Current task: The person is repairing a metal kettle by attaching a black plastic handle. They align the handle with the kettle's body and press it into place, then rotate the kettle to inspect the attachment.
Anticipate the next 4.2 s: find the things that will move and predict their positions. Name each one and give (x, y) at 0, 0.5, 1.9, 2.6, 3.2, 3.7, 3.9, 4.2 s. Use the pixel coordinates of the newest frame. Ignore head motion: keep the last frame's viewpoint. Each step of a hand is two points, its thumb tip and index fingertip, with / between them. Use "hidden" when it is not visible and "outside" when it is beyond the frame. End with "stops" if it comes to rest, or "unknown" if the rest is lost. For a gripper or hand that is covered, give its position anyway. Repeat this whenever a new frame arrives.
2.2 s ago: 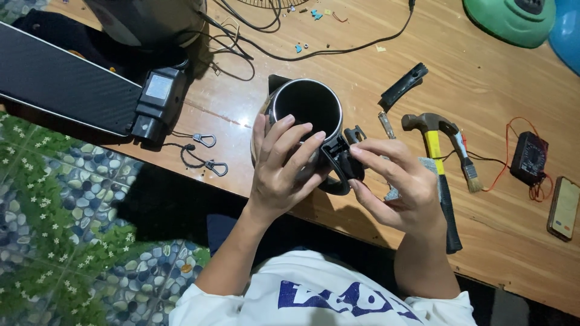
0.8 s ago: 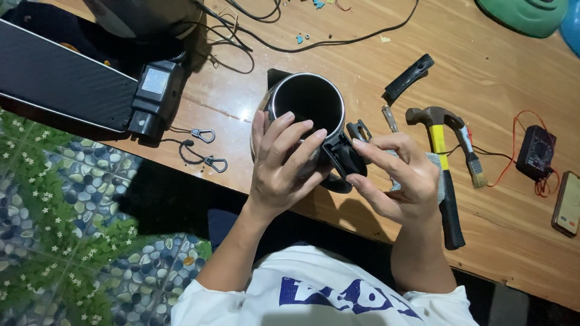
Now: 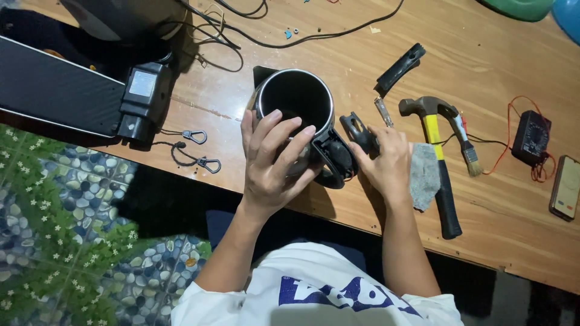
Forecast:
black handle cap with oval hole: (359, 132) (386, 146) (342, 163) (338, 163) (338, 160) (338, 158) (337, 157) (338, 162)
left hand: (323, 156)/(312, 129) (323, 156)/(311, 128) (322, 156)/(306, 126) (331, 147)/(344, 133) (331, 152)/(336, 138) (329, 150)/(336, 133) (323, 148)/(322, 121) (316, 142)/(336, 135)
right hand: (351, 145)/(368, 128) (376, 164)/(399, 137) (336, 177)/(362, 153) (337, 173)/(358, 152) (336, 176)/(357, 151) (335, 177)/(361, 146) (335, 176)/(361, 145) (333, 177)/(355, 146)

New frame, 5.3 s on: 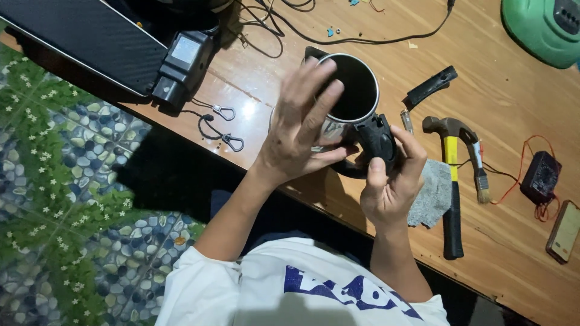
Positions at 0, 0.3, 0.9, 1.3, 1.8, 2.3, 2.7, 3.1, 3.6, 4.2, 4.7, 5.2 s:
left hand: (355, 147)/(335, 88) (352, 143)/(318, 63) (352, 146)/(325, 75) (353, 145)/(323, 73) (347, 147)/(325, 74) (354, 159)/(340, 78) (353, 150)/(333, 71) (349, 146)/(329, 63) (348, 145)/(328, 63) stops
right hand: (377, 157)/(393, 131) (371, 134)/(381, 107) (364, 134)/(377, 119) (362, 131)/(375, 120) (363, 132)/(375, 121) (375, 147)/(384, 124) (374, 143)/(386, 121) (366, 131)/(377, 111) (370, 130)/(382, 107) (377, 138)/(383, 103) (379, 144)/(388, 111) (373, 136)/(382, 103)

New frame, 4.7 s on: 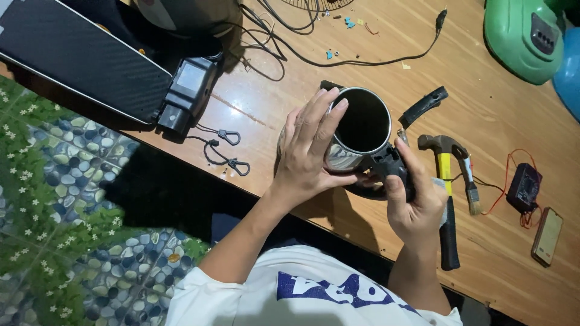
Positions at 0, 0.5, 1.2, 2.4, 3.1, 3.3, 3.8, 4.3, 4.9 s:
stainless steel kettle: (345, 143) (345, 142) (344, 140) (341, 137) (342, 139) (343, 138) (342, 137) (341, 128) (341, 128)
black handle cap with oval hole: (393, 170) (391, 168) (389, 165) (396, 180) (396, 184) (394, 184) (394, 183) (389, 169) (384, 146)
left hand: (364, 174)/(347, 103) (364, 174)/(345, 102) (360, 175)/(340, 102) (392, 146)/(399, 146) (389, 141)/(400, 149) (392, 141)/(399, 149) (391, 139)/(398, 147) (396, 132)/(396, 129) (373, 135)/(391, 107)
right hand: (393, 177)/(400, 144) (387, 169)/(395, 138) (378, 162)/(387, 134) (400, 191)/(397, 171) (415, 182)/(392, 158) (399, 168)/(392, 161) (402, 177)/(393, 161) (398, 186)/(383, 158) (397, 165)/(378, 138)

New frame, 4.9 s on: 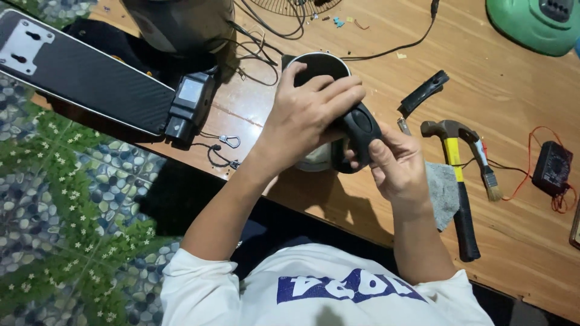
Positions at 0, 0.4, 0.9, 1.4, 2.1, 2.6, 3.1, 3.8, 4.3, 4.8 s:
stainless steel kettle: (317, 116) (327, 119) (328, 120) (334, 122) (366, 127) (371, 123) (368, 120) (365, 115) stops
black handle cap with oval hole: (361, 129) (372, 118) (368, 96) (382, 90) (425, 139) (427, 143) (427, 144) (424, 140) stops
left hand: (351, 119)/(360, 90) (362, 125)/(370, 85) (355, 108)/(341, 50) (344, 114)/(342, 93) (397, 148)/(373, 130) (402, 141)/(378, 133) (403, 139)/(372, 135) (401, 129)/(375, 134) (407, 134)/(374, 135) (401, 125)/(375, 134)
right hand: (372, 145)/(357, 122) (391, 142)/(372, 111) (392, 118)/(377, 94) (408, 107)/(386, 89) (446, 155)/(444, 119) (420, 142)/(434, 116) (422, 152)/(435, 127) (413, 146)/(430, 119) (421, 153)/(436, 125) (415, 147)/(431, 120)

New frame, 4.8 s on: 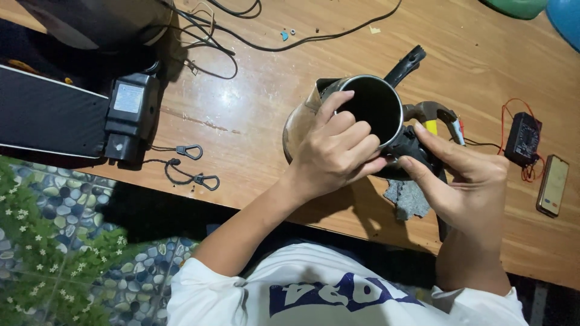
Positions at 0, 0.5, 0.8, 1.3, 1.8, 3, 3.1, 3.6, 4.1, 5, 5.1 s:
black handle cap with oval hole: (413, 149) (415, 149) (417, 150) (424, 158) (422, 158) (417, 158) (417, 158) (414, 164) (401, 168) (405, 172) (401, 174)
left hand: (389, 142)/(360, 152) (388, 140)/(360, 153) (398, 167)/(372, 146) (413, 132)/(423, 125) (412, 137)/(425, 126) (408, 134)/(423, 126) (409, 135)/(422, 126) (418, 131)/(425, 124) (391, 130)/(397, 137) (402, 139)/(405, 139) (383, 142)/(427, 130)
right hand: (402, 158)/(420, 128) (396, 152)/(419, 125) (394, 147)/(419, 123) (393, 151)/(407, 130) (426, 168)/(435, 144) (430, 167)/(412, 152) (428, 166)/(413, 151) (427, 172)/(411, 164) (413, 181)/(403, 171) (413, 188)/(402, 172) (411, 188)/(401, 174)

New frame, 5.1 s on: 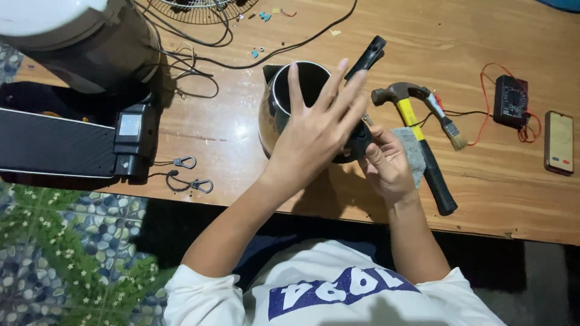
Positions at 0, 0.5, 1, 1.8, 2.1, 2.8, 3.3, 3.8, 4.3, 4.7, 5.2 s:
stainless steel kettle: (297, 110) (298, 112) (294, 110) (299, 108) (296, 109) (296, 109) (297, 109) (277, 101) (259, 100) (247, 108) (244, 111)
black handle cap with oval hole: (359, 139) (350, 129) (342, 130) (334, 134) (332, 134) (340, 133) (334, 136) (309, 119) (241, 95) (202, 95) (199, 92)
long black handle cover strip: (365, 60) (365, 60) (365, 60) (365, 60) (365, 60) (365, 60) (365, 60) (365, 60) (365, 60) (357, 64) (317, 99)
left hand: (332, 111)/(364, 91) (374, 186)/(346, 159) (379, 149)/(364, 152) (352, 153)/(350, 154) (353, 151)/(347, 157) (355, 153)/(348, 162) (354, 153)/(347, 159) (330, 135)/(344, 155) (256, 102)/(293, 111) (205, 97)/(254, 103) (196, 82)/(234, 85)
right hand: (368, 148)/(361, 139) (368, 145)/(360, 139) (359, 148)/(363, 145) (341, 137)/(341, 94) (329, 131)/(322, 101) (350, 131)/(342, 106) (332, 130)/(335, 125) (388, 105)/(389, 113) (360, 94)/(364, 73) (362, 71)/(361, 65) (316, 116)/(308, 74)

